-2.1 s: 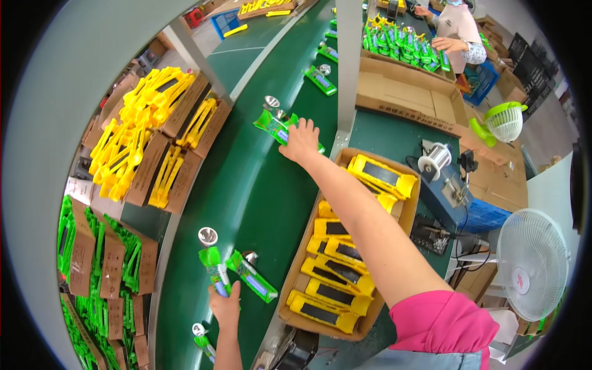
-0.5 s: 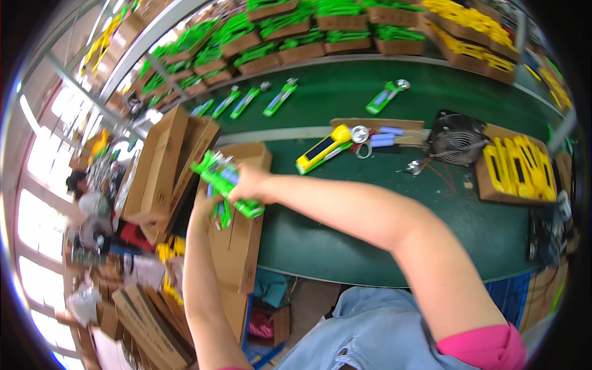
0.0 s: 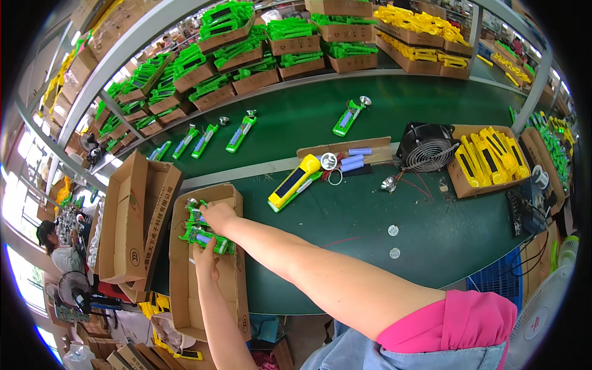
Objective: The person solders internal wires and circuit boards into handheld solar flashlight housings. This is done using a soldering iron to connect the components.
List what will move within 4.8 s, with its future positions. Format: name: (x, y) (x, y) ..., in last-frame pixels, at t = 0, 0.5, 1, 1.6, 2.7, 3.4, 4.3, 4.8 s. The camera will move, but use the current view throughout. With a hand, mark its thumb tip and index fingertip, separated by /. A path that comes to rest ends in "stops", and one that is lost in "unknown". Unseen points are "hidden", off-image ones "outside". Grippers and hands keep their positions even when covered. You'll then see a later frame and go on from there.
green flashlight housing with battery: (241, 132) (241, 132) (241, 132) (241, 132) (402, 212) (414, 261) (422, 252) (422, 252)
yellow solar panel cover: hidden hidden hidden hidden hidden (493, 143) (419, 244) (413, 247)
soldering iron: (525, 208) (525, 208) (525, 208) (515, 211) (523, 210) (505, 156) (448, 256) (451, 235)
left hand: (217, 236)/(207, 236) (539, 315)/(543, 268) (429, 308)/(431, 296) (267, 171)/(260, 170) (381, 222)/(397, 194) (419, 260)/(423, 246) (402, 246)/(403, 242) (393, 248)/(394, 247)
right hand: (214, 226)/(207, 208) (331, 270)/(323, 248) (439, 263)/(438, 257) (525, 214)/(523, 213) (529, 208)/(525, 203) (504, 156)/(507, 146) (441, 262)/(441, 249) (442, 237)/(439, 236)

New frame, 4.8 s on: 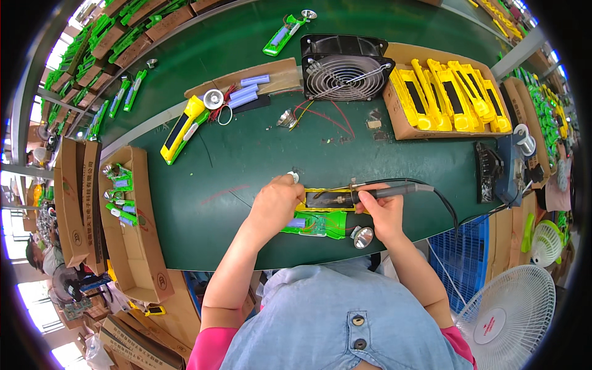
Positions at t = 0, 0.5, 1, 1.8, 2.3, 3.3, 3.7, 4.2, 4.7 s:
yellow solar panel cover: (324, 200) (324, 199) (324, 198) (331, 198) (331, 198) (309, 198) stops
soldering iron: (375, 193) (370, 191) (370, 192) (387, 200) (388, 201) (403, 194) (388, 190) (394, 196) (354, 217)
left hand: (300, 199)/(301, 198) (300, 198)/(302, 197) (298, 198)/(301, 197) (297, 200)/(301, 198) (299, 197)/(300, 195) (320, 201)/(321, 199) (320, 199)/(321, 199) (320, 199)/(321, 199) (318, 199)/(319, 194)
right hand: (364, 192)/(362, 189) (358, 192)/(356, 189) (357, 194)/(356, 189) (371, 213)/(385, 184) (373, 213)/(385, 185) (391, 198)/(393, 188) (372, 195)/(373, 187) (378, 201)/(377, 193) (335, 241)/(351, 201)

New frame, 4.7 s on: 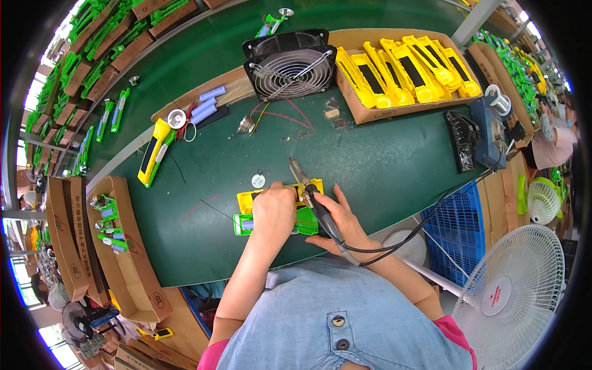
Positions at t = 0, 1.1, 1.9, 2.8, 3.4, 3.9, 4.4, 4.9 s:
green flashlight housing with battery: (277, 223) (277, 212) (278, 212) (278, 213) (289, 212) (184, 45) (205, 50) (205, 50)
green flashlight housing with battery: (120, 109) (120, 109) (120, 109) (120, 109) (120, 109) (120, 109) (139, 97) (193, 97)
yellow solar panel cover: (280, 196) (280, 182) (280, 182) (280, 182) (273, 199) (174, 44) (197, 47) (197, 47)
yellow solar panel cover: hidden hidden hidden hidden (436, 54) (431, 59) (438, 56) (425, 73)
soldering iron: (319, 210) (336, 201) (360, 223) (380, 211) (454, 115) (434, 82) (434, 78) (451, 104)
left hand: (290, 198)/(291, 194) (284, 225)/(286, 217) (287, 227)/(292, 216) (284, 222)/(289, 212) (266, 229)/(250, 218) (183, 69)/(168, 65) (142, 101)/(132, 93) (166, 130)/(165, 97)
right hand: (313, 237)/(319, 195) (321, 221)/(323, 185) (348, 223)/(352, 213) (373, 213)/(378, 198) (437, 106)/(450, 90) (430, 101)/(438, 68) (434, 93)/(439, 73) (450, 85)/(452, 76)

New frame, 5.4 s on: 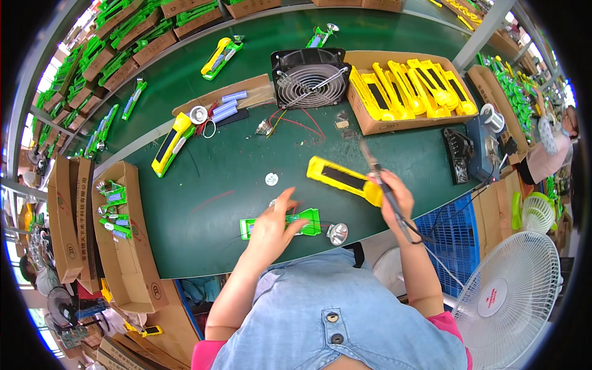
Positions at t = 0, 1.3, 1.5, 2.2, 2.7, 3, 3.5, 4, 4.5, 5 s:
yellow solar panel cover: (344, 179) (307, 208) (307, 207) (311, 207) (312, 206) (312, 206) (318, 205) (296, 205) stops
soldering iron: (388, 192) (354, 203) (353, 203) (370, 204) (366, 210) (367, 209) (367, 210) (368, 211) (367, 196) (366, 200)
left hand: (306, 227)/(298, 197) (283, 212)/(286, 211) (282, 215)/(286, 210) (279, 218)/(285, 211) (281, 212)/(284, 209) (281, 212)/(282, 211) (308, 222)/(311, 217) (301, 214)/(304, 214) stops
right hand: (380, 185)/(382, 174) (339, 203)/(339, 201) (337, 204)/(337, 202) (354, 207)/(356, 197) (352, 223)/(361, 197) (353, 226)/(359, 198) (353, 225)/(361, 197) (349, 215)/(353, 199) (353, 202)/(352, 195) (351, 207)/(351, 201)

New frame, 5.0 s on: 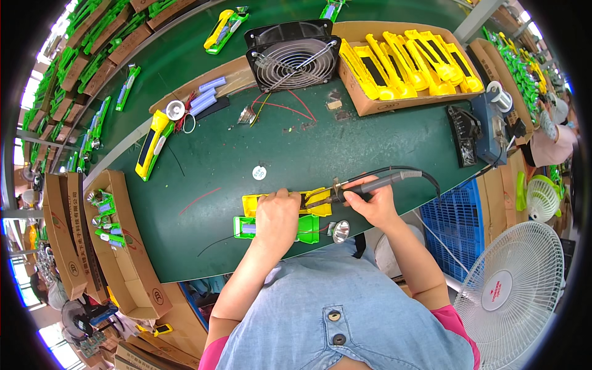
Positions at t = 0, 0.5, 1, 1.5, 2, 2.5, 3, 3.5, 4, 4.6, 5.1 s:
green flashlight housing with battery: (276, 228) (276, 228) (285, 220) (281, 209) (284, 209) (284, 206) (285, 206) (285, 207) (290, 203) (294, 208) (198, 43)
yellow solar panel cover: (287, 203) (287, 204) (289, 185) (289, 185) (289, 185) (289, 185) (289, 185) (289, 185) (293, 183) (284, 204) (187, 38)
soldering iron: (364, 188) (342, 217) (330, 210) (360, 214) (368, 230) (370, 228) (368, 226) (382, 218) (422, 211) (455, 80) (443, 68)
left hand: (291, 208)/(294, 204) (296, 203)/(294, 204) (270, 220)/(257, 226) (288, 228)/(292, 215) (289, 226)/(291, 216) (293, 220)/(293, 218) (292, 220)/(292, 219) (293, 220)/(291, 221) (260, 182)/(260, 169) (264, 215)/(252, 209) (198, 58)/(185, 54)
right hand: (348, 197)/(348, 189) (328, 234)/(337, 203) (318, 234)/(324, 194) (341, 220)/(351, 200) (352, 231)/(356, 218) (354, 225)/(357, 216) (349, 224)/(354, 214) (364, 215)/(366, 206) (410, 202)/(415, 190) (439, 77)/(453, 56) (432, 76)/(443, 53)

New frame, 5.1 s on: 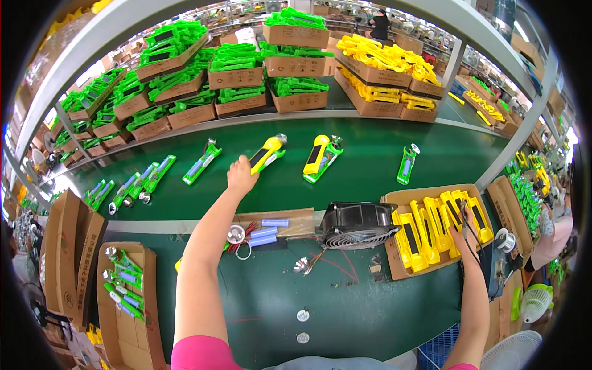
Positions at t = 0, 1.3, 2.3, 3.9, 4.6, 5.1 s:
green flashlight housing with battery: (267, 160) (317, 211) stops
green flashlight housing with battery: (201, 164) (311, 340) (307, 346) stops
yellow solar panel cover: (262, 154) (314, 209) stops
yellow solar panel cover: (453, 217) (381, 299) (329, 332) (336, 333) (323, 331) (321, 328)
soldering iron: (465, 222) (402, 323) (375, 332) (382, 339) (374, 342) (391, 332)
left hand: (261, 172)/(250, 162) (327, 346)/(327, 324) (310, 327)/(310, 326) (309, 330)/(311, 327) (329, 334)/(332, 332) (328, 331)/(330, 330)
right hand: (455, 229)/(468, 207) (400, 315)/(407, 308) (363, 332)/(363, 328) (366, 348)/(379, 329) (359, 344)/(370, 330) (378, 334)/(380, 327)

